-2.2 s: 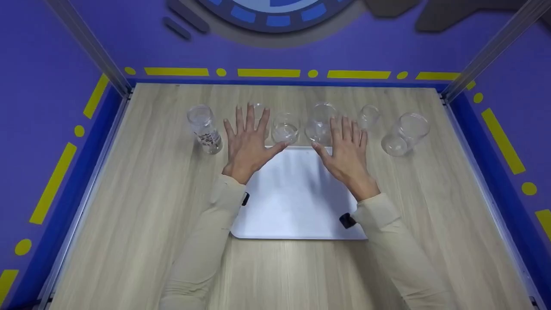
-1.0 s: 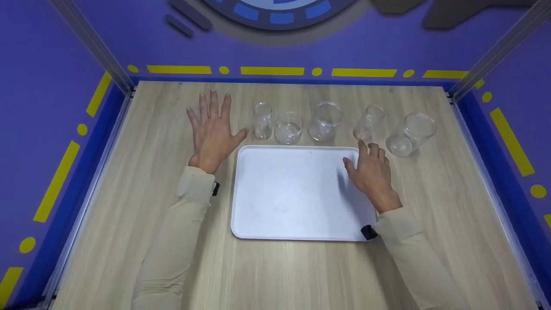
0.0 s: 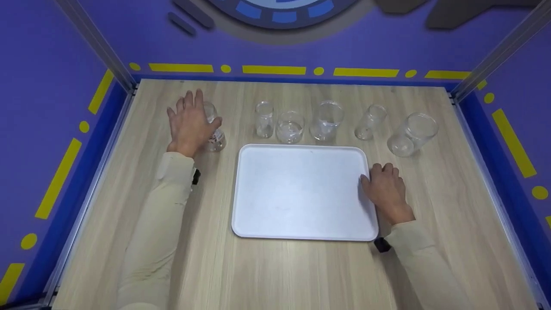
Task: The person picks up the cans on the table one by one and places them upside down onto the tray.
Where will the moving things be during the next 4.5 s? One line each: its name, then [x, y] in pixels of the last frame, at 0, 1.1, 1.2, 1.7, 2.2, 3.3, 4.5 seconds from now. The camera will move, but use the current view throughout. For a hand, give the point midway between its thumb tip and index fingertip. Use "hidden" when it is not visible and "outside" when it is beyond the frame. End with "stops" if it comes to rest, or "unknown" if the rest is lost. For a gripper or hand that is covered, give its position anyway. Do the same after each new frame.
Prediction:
slim clear can with white label: [213, 129] [211, 128] [211, 128] [216, 129] [216, 129] [245, 127] [282, 139]
left hand: [213, 108] [212, 115] [214, 114] [214, 115] [215, 115] [235, 122] [258, 135]

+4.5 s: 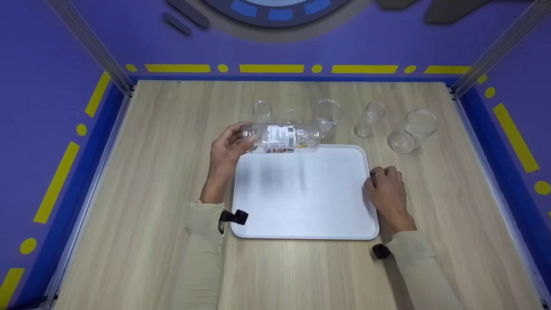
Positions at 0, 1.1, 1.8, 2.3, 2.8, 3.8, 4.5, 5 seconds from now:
slim clear can with white label: [280, 139] [289, 143] [297, 145] [298, 146] [298, 146] [307, 145] [324, 143] [336, 144]
left hand: [256, 134] [262, 137] [269, 140] [270, 141] [271, 141] [261, 137] [244, 145] [240, 151]
right hand: [373, 179] [349, 155] [335, 144] [335, 144] [336, 146] [344, 143] [355, 142] [359, 141]

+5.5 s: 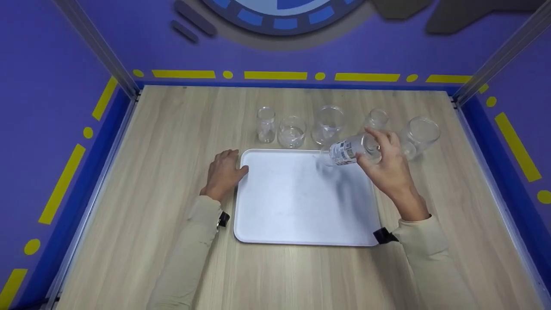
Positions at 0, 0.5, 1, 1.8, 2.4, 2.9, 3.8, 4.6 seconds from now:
slim clear can with white label: [349, 152] [353, 152] [358, 154] stops
right hand: [366, 145] [366, 144] [368, 145] [366, 145] [365, 144] [364, 143] [368, 136] [392, 128]

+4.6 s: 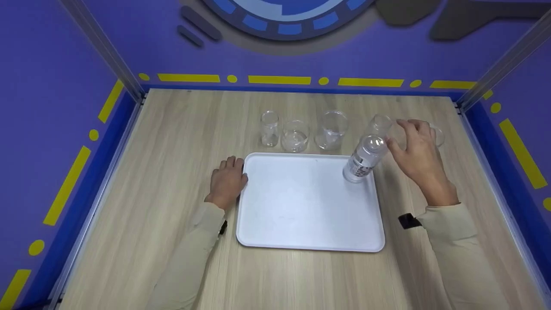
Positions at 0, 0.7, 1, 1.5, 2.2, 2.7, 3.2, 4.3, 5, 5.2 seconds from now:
right hand: [396, 133] [415, 128] [418, 128] [421, 128] [423, 130] stops

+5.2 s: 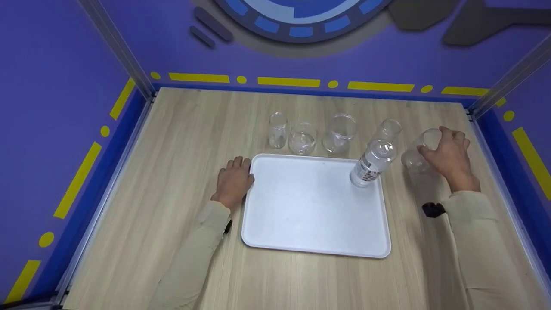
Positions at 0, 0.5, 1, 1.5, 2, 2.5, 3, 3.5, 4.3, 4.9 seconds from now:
wide tall clear plastic can: [428, 151] [427, 150] [427, 152] [432, 150] [439, 144] [445, 139] [445, 132] [436, 130] [413, 136] [395, 142]
right hand: [434, 139] [434, 139] [436, 142] [442, 140] [454, 137] [465, 133] [472, 130] [463, 130] [442, 138] [422, 142]

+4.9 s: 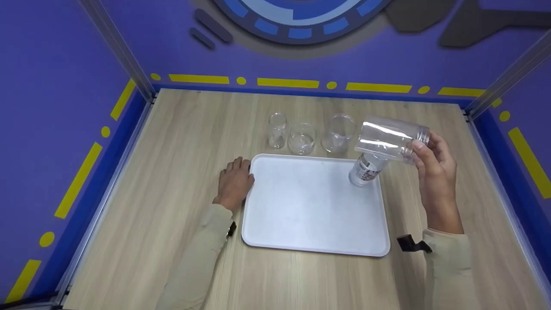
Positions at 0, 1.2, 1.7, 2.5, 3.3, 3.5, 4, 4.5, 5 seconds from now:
wide tall clear plastic can: [393, 141] [358, 151] [351, 155] [351, 158] [348, 160] [348, 160] [339, 166] [337, 167] [335, 169]
left hand: [254, 171] [254, 172] [254, 172] [254, 172] [287, 161] [295, 160] [311, 160] stops
right hand: [420, 140] [385, 148] [377, 151] [376, 155] [374, 157] [373, 157] [367, 161] [363, 164] [361, 167]

